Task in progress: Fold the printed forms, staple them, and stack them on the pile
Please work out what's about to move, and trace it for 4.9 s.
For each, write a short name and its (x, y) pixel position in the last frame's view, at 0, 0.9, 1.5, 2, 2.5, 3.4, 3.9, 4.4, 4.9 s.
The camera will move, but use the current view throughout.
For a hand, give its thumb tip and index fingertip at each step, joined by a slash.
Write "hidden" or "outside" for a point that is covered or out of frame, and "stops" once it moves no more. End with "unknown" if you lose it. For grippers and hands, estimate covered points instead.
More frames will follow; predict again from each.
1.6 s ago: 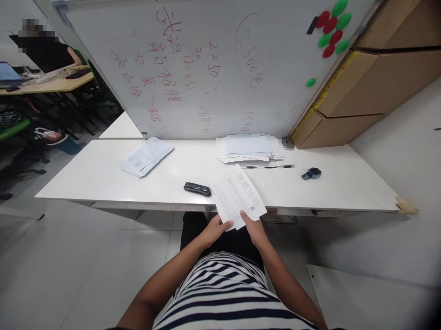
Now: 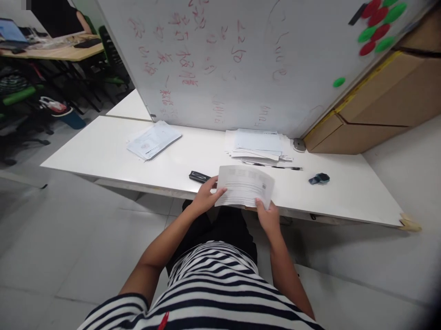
white printed forms: (245, 186) (230, 198) (231, 198) (231, 198) (230, 199) (255, 185) (243, 191) (249, 175) (260, 142)
left hand: (223, 188)/(224, 178) (208, 184)/(206, 174) (219, 161)/(215, 160) (220, 166)/(213, 162) (203, 156)/(208, 155) (199, 177)/(196, 172) stops
right hand: (258, 198)/(258, 196) (241, 209)/(241, 210) (243, 208)/(242, 209) (242, 209)/(241, 210) (244, 209)/(244, 207) (270, 202)/(269, 201) (264, 204)/(261, 204) (269, 186)/(267, 188) (274, 149)/(279, 146)

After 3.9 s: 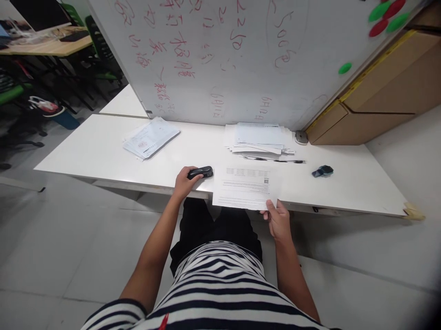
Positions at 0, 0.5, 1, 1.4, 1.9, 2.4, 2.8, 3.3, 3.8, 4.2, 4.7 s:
white printed forms: (246, 187) (252, 171) (263, 136) stops
light blue form with red stamp: hidden hidden hidden hidden (151, 136) (152, 137) (144, 132) (150, 136) (155, 141) (163, 138) (259, 195)
left hand: (201, 175)/(198, 170) (202, 175)/(199, 170) (202, 175)/(199, 170) (199, 171)/(199, 166) (158, 154)/(148, 147) (149, 152)/(148, 151) (136, 154)/(140, 155) unknown
right hand: (268, 200)/(264, 200) (273, 181)/(270, 184) (276, 143)/(282, 140) (255, 187)/(253, 181) (256, 187)/(253, 182) (256, 187)/(253, 182) (256, 187)/(253, 182) (256, 187)/(253, 182) (257, 188)/(254, 182) (254, 187)/(254, 181) (252, 202)/(254, 195)

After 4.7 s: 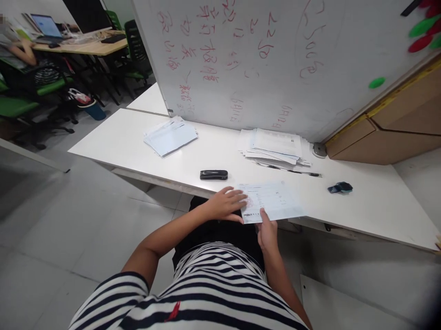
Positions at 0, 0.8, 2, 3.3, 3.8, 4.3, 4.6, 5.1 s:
light blue form with red stamp: (270, 202) (279, 207) (273, 204) (265, 208) (253, 185) (262, 193) (260, 200) (243, 198)
light blue form with black logo: (172, 138) (169, 134) (249, 179) (267, 205) (255, 185) (264, 192) (261, 199) (244, 197)
left hand: (242, 218)/(246, 205) (170, 146)/(169, 148) (242, 208)/(244, 201) (242, 220)/(238, 188) (234, 185)/(233, 186) (229, 179)/(224, 165) (219, 178)/(216, 171) (220, 183)/(219, 175)
right hand: (261, 208)/(264, 202) (268, 213)/(264, 211) (269, 212)/(247, 203) (274, 216)/(274, 210) (259, 191)/(259, 186) (271, 203)/(274, 201) (269, 207)/(271, 205) (255, 204)/(255, 200)

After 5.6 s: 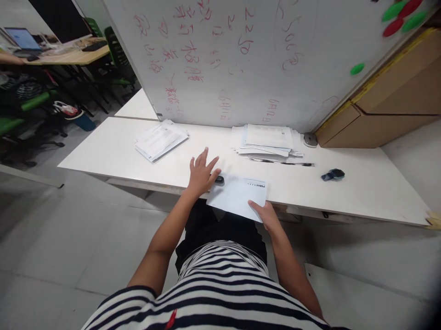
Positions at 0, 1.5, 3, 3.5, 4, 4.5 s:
black stapler: (215, 181) (206, 177) (212, 173) stops
light blue form with red stamp: (238, 197) (236, 198) (261, 189) (256, 189) (272, 134) (268, 139)
light blue form with black logo: (238, 196) (236, 197) (261, 188) (256, 188) (272, 133) (267, 138)
left hand: (220, 168)/(219, 158) (234, 164)/(230, 159) (213, 177)/(204, 159) (213, 177)/(209, 167) (213, 176)/(209, 170) (213, 177)/(209, 171)
right hand: (249, 200)/(249, 199) (248, 203)/(248, 201) (278, 197)/(279, 195) (273, 197)/(274, 194) (292, 137)/(294, 135) (275, 170)/(278, 165)

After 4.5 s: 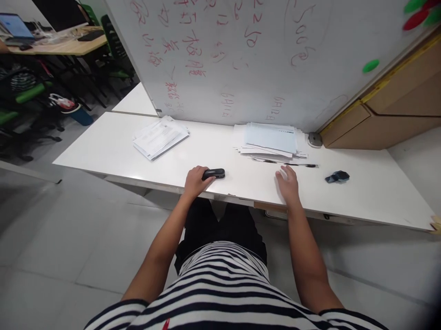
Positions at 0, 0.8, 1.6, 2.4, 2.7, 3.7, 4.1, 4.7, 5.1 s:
plain-backed white forms: (161, 138) (163, 134) (160, 134) (161, 135) (161, 134) (223, 156) (241, 190) (241, 192) (247, 198)
left hand: (214, 178)/(209, 171) (169, 148)/(164, 146) (164, 146)/(151, 143) (163, 146)/(154, 143) (167, 146)/(153, 141) (202, 165)/(200, 163) (232, 199)/(230, 194) (225, 196)/(222, 197) (218, 196)/(218, 190)
right hand: (277, 172)/(281, 165) (273, 173)/(272, 170) (273, 173)/(272, 171) (273, 173)/(272, 170) (273, 173)/(272, 170) (269, 183)/(266, 172) (255, 207)/(255, 202) (251, 210)/(247, 206) (265, 210)/(259, 209)

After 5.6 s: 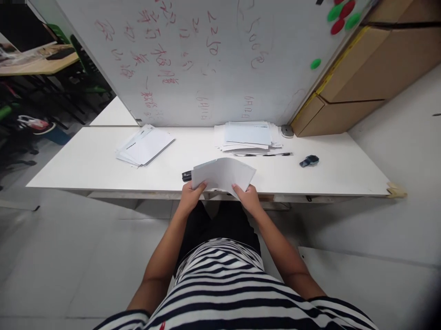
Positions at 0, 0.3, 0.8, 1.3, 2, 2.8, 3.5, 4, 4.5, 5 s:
black stapler: (188, 175) (188, 175) (200, 172) (201, 178) (192, 177) (201, 177) stops
plain-backed white forms: (223, 173) (220, 179) (246, 185) (228, 191) (230, 192) (228, 190) (245, 185) (243, 186) (241, 187) (248, 140)
left hand: (207, 181)/(206, 179) (209, 186)/(208, 185) (205, 175)/(199, 168) (205, 183)/(202, 175) (216, 166)/(214, 163) (208, 178)/(205, 167) (205, 175)/(201, 173) stops
right hand: (234, 182)/(233, 183) (231, 187)/(230, 186) (253, 194)/(254, 193) (239, 197)/(239, 195) (239, 198)/(239, 196) (242, 197)/(242, 192) (262, 194)/(262, 189) (259, 194)/(259, 189) (257, 194)/(257, 189) (262, 148)/(265, 146)

